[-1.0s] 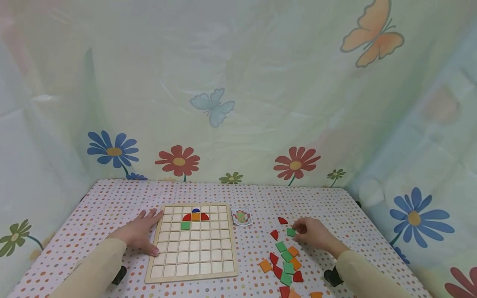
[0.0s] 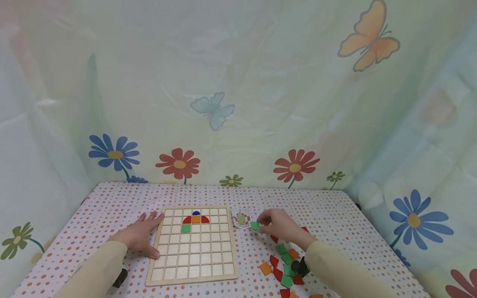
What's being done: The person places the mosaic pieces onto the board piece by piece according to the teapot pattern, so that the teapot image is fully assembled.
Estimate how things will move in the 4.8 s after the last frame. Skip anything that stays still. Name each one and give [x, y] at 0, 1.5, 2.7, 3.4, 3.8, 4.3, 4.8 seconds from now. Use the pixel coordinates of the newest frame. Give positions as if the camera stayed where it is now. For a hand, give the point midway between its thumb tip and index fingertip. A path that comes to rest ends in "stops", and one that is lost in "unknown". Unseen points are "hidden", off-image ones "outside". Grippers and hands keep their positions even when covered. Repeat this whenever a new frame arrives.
green square tile: [255, 226] [195, 227] stops
right hand: [268, 228] [209, 230] [242, 218] [293, 246] [291, 250] [291, 246] [292, 245]

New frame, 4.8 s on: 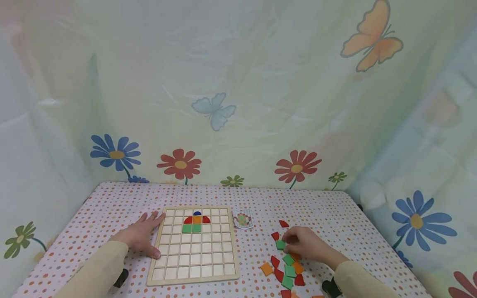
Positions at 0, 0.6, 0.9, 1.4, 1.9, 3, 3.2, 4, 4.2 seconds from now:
green square tile: [280, 244] [250, 233] [227, 230] [211, 226] [206, 227] stops
right hand: [293, 246] [263, 235] [241, 232] [224, 227] [220, 229] [218, 227] [219, 226] [274, 241] [289, 251]

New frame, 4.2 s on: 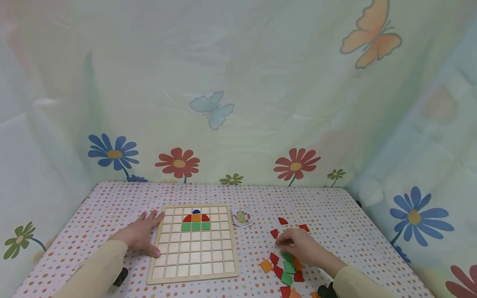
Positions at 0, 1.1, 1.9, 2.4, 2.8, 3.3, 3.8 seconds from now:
green square tile: [288, 257] [281, 250] stops
orange square tile: [297, 264] [297, 264] [297, 264] [297, 264] [296, 263] [288, 252] [253, 244]
right hand: [288, 248] [288, 254] [297, 254] [306, 265] [307, 263] [299, 255] [266, 246]

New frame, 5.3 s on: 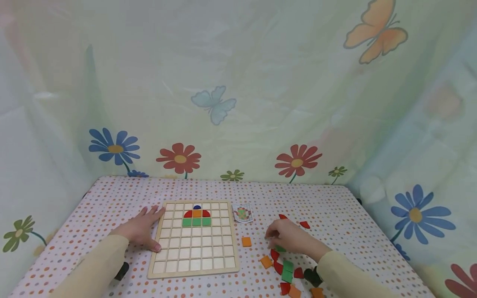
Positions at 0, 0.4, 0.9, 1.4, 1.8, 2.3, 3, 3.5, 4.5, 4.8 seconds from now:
green square tile: [280, 248] [282, 246] [259, 238] [209, 228] [197, 230] stops
right hand: [278, 242] [294, 249] [272, 240] [221, 230] [211, 232] [210, 235] [210, 232] [243, 231] [258, 245] [258, 242]

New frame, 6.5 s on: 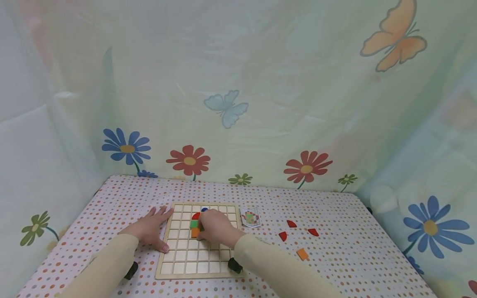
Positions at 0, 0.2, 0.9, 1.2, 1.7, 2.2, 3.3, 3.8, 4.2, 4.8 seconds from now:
orange square tile: [303, 254] [303, 254] [303, 254] [303, 254] [303, 254] [303, 254] [303, 254] [303, 255] [303, 254] [293, 244]
right hand: [209, 235] [209, 237] [208, 235] [208, 235] [215, 229] [221, 232] [294, 244] [312, 254] [314, 256] [303, 247]

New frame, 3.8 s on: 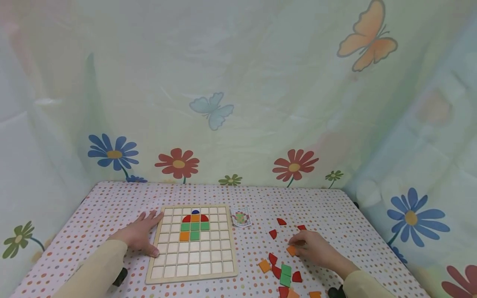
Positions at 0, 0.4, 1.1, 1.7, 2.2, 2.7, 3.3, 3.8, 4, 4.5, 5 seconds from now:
orange square tile: [292, 251] [292, 250] [282, 241] [236, 228] [214, 232] [205, 234] stops
right hand: [302, 249] [304, 251] [293, 243] [248, 229] [225, 233] [219, 236] [217, 236] [218, 235] [217, 235] [218, 233] [230, 229]

